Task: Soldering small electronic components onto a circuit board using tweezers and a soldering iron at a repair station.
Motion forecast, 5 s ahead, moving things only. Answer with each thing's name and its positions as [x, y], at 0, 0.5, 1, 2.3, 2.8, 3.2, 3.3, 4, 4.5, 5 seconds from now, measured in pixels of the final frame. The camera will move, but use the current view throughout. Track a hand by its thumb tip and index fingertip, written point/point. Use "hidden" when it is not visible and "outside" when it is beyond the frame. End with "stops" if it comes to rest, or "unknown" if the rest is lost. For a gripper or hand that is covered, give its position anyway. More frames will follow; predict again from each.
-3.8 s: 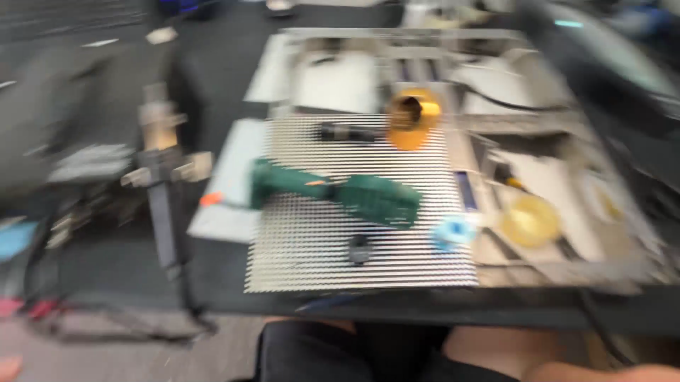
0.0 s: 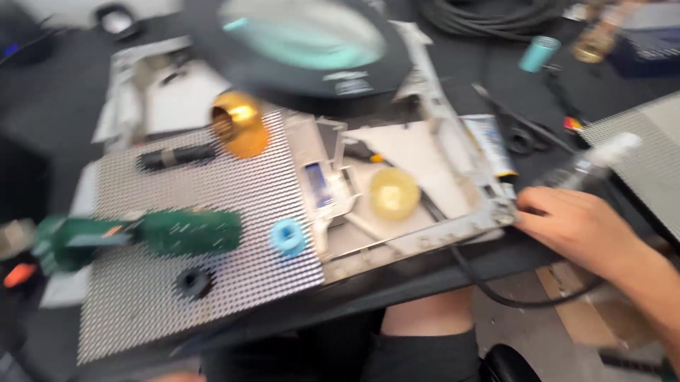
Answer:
silver perforated tweezers: hidden outside hidden [98, 370] [65, 329] [60, 348] [63, 354] [63, 350] stops
black curved tweezers: hidden hidden hidden hidden [227, 310] [239, 317] [242, 320] [234, 322] [228, 321] [226, 320]

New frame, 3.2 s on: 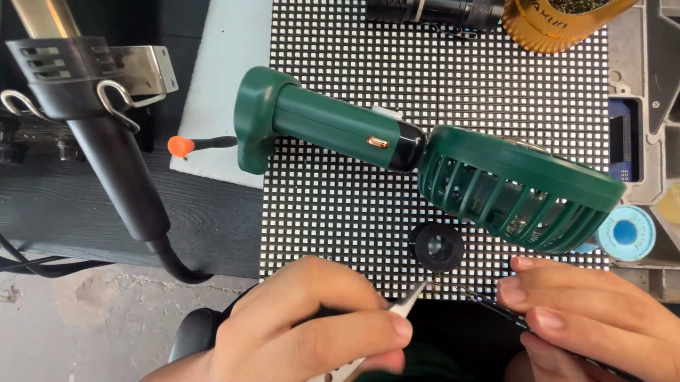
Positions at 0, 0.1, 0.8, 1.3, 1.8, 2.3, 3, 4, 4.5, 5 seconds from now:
silver perforated tweezers: [367, 348] [353, 346] [359, 344] [357, 345] [361, 343] [364, 343] stops
black curved tweezers: [547, 332] [543, 334] [529, 333] stops
left hand: [405, 338]/[399, 332] [389, 337]/[397, 325] [377, 338]/[394, 325] [387, 335]/[394, 322] [383, 336]/[397, 322] stops
right hand: [530, 334]/[538, 312] [519, 332]/[527, 310] [499, 328]/[505, 303] [500, 334]/[495, 300] [497, 331]/[493, 299] [495, 329]/[494, 303] [496, 324]/[498, 302] [496, 323]/[499, 301] [496, 320]/[501, 302] [498, 328]/[502, 304]

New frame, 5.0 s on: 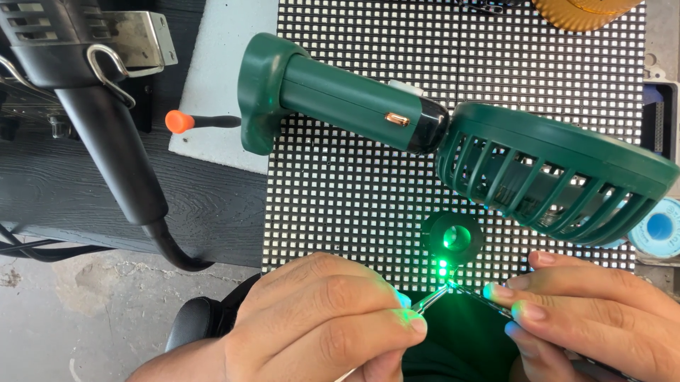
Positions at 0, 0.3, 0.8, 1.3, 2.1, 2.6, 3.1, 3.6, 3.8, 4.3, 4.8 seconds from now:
silver perforated tweezers: [382, 344] [381, 347] [380, 351] [380, 351] [380, 352] [383, 354] [354, 353] [382, 340] [391, 337] stops
black curved tweezers: [546, 334] [548, 335] [549, 337] [550, 337] [550, 337] [566, 335] [570, 372] [575, 341] [573, 342] [572, 340] [569, 337]
left hand: [400, 342]/[415, 331] [397, 345]/[418, 329] [402, 351]/[423, 332] [403, 351]/[421, 330] [402, 349]/[422, 331] [411, 341]/[420, 330] [375, 331]/[401, 335] [442, 319]/[416, 324] [448, 318]/[424, 320] [447, 316]/[427, 320] [443, 312]/[424, 318]
right hand: [514, 327]/[521, 303] [512, 320]/[518, 301] [513, 324]/[516, 299] [515, 324]/[515, 297] [516, 323]/[520, 299] [545, 331]/[554, 305] [576, 381]/[588, 364] [600, 340]/[572, 315] [621, 331]/[552, 309] [628, 340]/[561, 314] [616, 333]/[543, 307]

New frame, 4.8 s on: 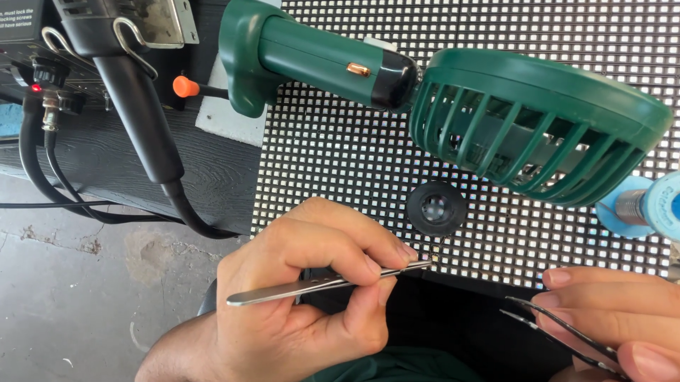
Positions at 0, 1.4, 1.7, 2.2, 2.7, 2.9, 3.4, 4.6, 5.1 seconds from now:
silver perforated tweezers: [329, 282] [325, 281] [321, 283] [317, 284] stops
black curved tweezers: [582, 346] [560, 339] [526, 327] [505, 327] [503, 324] [505, 325] [509, 323] [530, 320] [533, 323]
left hand: [394, 272]/[365, 270] [388, 271]/[363, 273] [383, 271]/[357, 275] [374, 267]/[353, 277] [371, 267]/[352, 278] [370, 267]/[351, 277] [370, 267]/[347, 276] [360, 272]/[336, 281] [362, 275]/[340, 281]
right hand: [638, 344]/[557, 311] [570, 373]/[593, 339] [521, 325]/[529, 310] [503, 317]/[495, 295] [503, 313]/[490, 292] [505, 313]/[490, 292] [510, 308]/[496, 290] [527, 313]/[522, 297] [523, 315]/[519, 293]

